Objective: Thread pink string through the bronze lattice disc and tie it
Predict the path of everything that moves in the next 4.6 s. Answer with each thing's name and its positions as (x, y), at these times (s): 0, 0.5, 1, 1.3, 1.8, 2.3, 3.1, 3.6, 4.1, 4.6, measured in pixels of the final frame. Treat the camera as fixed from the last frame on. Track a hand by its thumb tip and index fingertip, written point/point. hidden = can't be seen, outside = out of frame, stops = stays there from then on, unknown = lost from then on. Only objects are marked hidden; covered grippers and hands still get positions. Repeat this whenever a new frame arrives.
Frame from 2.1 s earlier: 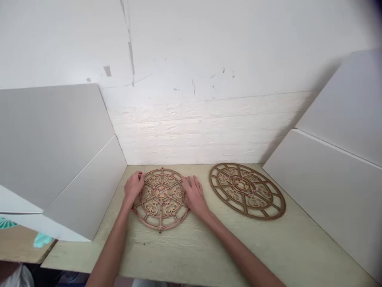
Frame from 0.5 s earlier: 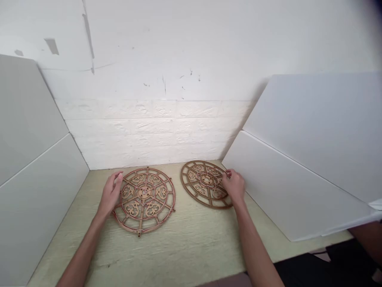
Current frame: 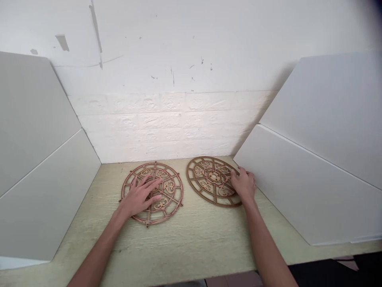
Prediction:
copper lattice disc with rim knobs: (152, 192) (147, 193) (134, 190) (134, 190) (127, 188) (122, 188) stops
bronze lattice disc with smooth rim: (215, 180) (213, 181) (210, 181) (201, 183) (189, 190) (183, 195) (185, 195) (187, 195) (189, 194) (192, 191)
left hand: (160, 196)/(162, 179) (155, 192)/(153, 178) (140, 187)/(141, 173) (147, 186)/(144, 171) (131, 182)/(135, 170) (134, 177)/(134, 167) (166, 187)/(165, 177) (178, 202)/(176, 186) (165, 181)/(159, 170) (172, 190)/(170, 177)
right hand: (233, 171)/(238, 168) (231, 171)/(235, 169) (226, 171)/(228, 170) (216, 171)/(218, 170) (211, 170)/(210, 174) (206, 172)/(204, 169) (187, 180)/(186, 181) (189, 180)/(185, 178) (176, 196)/(184, 196) (185, 183)/(186, 189)

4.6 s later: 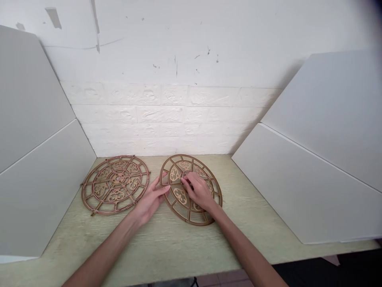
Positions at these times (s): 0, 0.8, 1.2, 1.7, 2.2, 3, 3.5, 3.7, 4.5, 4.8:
bronze lattice disc with smooth rim: (190, 188) (180, 181) (177, 180) (174, 177) (170, 173) stops
thin pale pink string: hidden hidden (187, 173) (206, 161) (225, 169) (250, 173) (242, 170) (243, 172) (224, 177) (237, 198)
left hand: (170, 187)/(168, 173) (159, 179)/(165, 179) (152, 172)/(165, 173) (156, 175)/(163, 170) (152, 173)/(160, 167) stops
right hand: (183, 180)/(184, 186) (180, 181)/(180, 183) (188, 173)/(186, 175) (215, 162)/(210, 164) (252, 159)/(252, 163) (275, 164)/(272, 166) (259, 166)/(256, 174) (256, 165)/(254, 171) (219, 167)/(220, 172) (215, 180)/(215, 175)

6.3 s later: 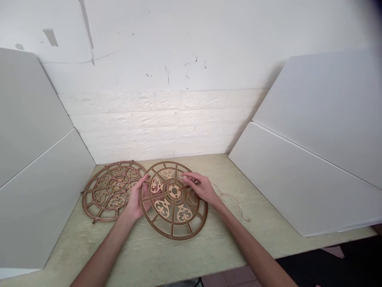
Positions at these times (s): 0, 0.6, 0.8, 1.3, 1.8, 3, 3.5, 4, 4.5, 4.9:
bronze lattice disc with smooth rim: (174, 197) (173, 193) (173, 195) (175, 196) (175, 197) (176, 196) (174, 191) (176, 199) (180, 213) (181, 209)
thin pale pink string: (226, 195) (222, 195) (222, 195) (222, 196) (220, 195) (220, 196) (226, 197) (226, 202) (225, 207) (224, 211)
left hand: (149, 177)/(161, 178) (146, 179)/(160, 177) (146, 181)/(159, 177) (149, 186)/(161, 178) (148, 186)/(161, 177) (151, 193)/(163, 177) (146, 184)/(156, 176) (144, 174)/(160, 175) (157, 184)/(165, 183) (156, 183)/(165, 181)
right hand: (184, 179)/(181, 177) (176, 175)/(177, 179) (177, 176)/(178, 180) (177, 177)/(180, 180) (177, 177)/(177, 180) (180, 175)/(179, 174) (193, 167)/(192, 163) (191, 166)/(191, 167) (183, 176)/(181, 171) (175, 189)/(178, 191)

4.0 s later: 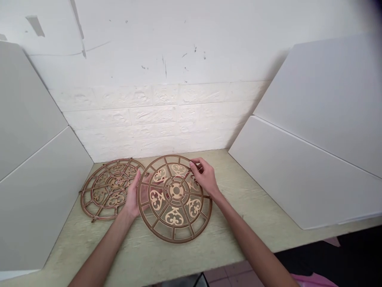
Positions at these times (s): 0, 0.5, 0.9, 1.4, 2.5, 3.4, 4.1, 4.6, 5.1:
bronze lattice disc with smooth rim: (175, 195) (180, 209) (181, 205) (181, 206) (179, 202) stops
thin pale pink string: (226, 197) (225, 202) (225, 206) (220, 199) (218, 198) hidden hidden hidden hidden
left hand: (143, 171)/(159, 172) (156, 181)/(164, 180) (155, 180)/(164, 177) (155, 182)/(161, 179) (154, 184)/(164, 173) (151, 183)/(161, 172) (151, 182)/(162, 170) (153, 181)/(164, 175) (153, 180)/(165, 175)
right hand: (190, 162)/(190, 163) (182, 172)/(181, 168) (174, 185)/(177, 187) (172, 186)/(177, 187) (176, 183)/(177, 185) (175, 186)/(178, 189) (178, 179)/(178, 183) (181, 179)/(181, 180) (179, 180)/(179, 180)

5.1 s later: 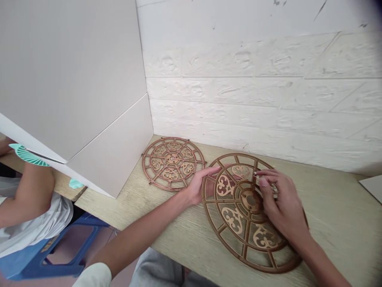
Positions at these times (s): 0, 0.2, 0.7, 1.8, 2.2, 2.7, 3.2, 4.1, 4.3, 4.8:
bronze lattice disc with smooth rim: (252, 207) (252, 207) (251, 203) (249, 201) (249, 203) (250, 202) (249, 201) (248, 196) (249, 197) (251, 199)
left hand: (221, 168)/(236, 168) (221, 169)/(236, 167) (217, 168)/(233, 165) (215, 166)/(229, 164) (214, 167)/(230, 170) (215, 166)/(230, 166) stops
right hand: (260, 182)/(258, 182) (260, 182)/(258, 182) (260, 182)/(258, 181) (269, 180)/(266, 179) (263, 180)/(263, 180) (264, 180)/(263, 179) (264, 180)/(263, 179) (267, 179)/(263, 179) (272, 177)/(266, 178) (267, 180)/(264, 178)

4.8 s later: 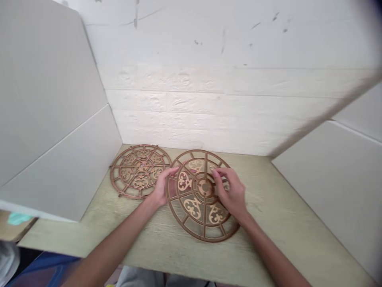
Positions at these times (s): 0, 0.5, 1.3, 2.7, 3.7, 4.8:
copper lattice disc with rim knobs: (141, 171) (141, 171) (141, 171) (141, 171) (142, 173) (157, 183)
bronze lattice disc with smooth rim: (204, 193) (202, 194) (202, 195) (210, 203) (211, 204) (214, 206)
left hand: (178, 169)/(188, 166) (178, 170)/(189, 164) (177, 171)/(189, 164) (187, 183)/(183, 166) (138, 154)/(138, 149) (139, 154)/(140, 154)
right hand: (213, 174)/(212, 173) (211, 176)/(211, 174) (211, 175)/(211, 174) (204, 179)/(207, 180) (208, 173)/(208, 176) (187, 166)/(188, 158)

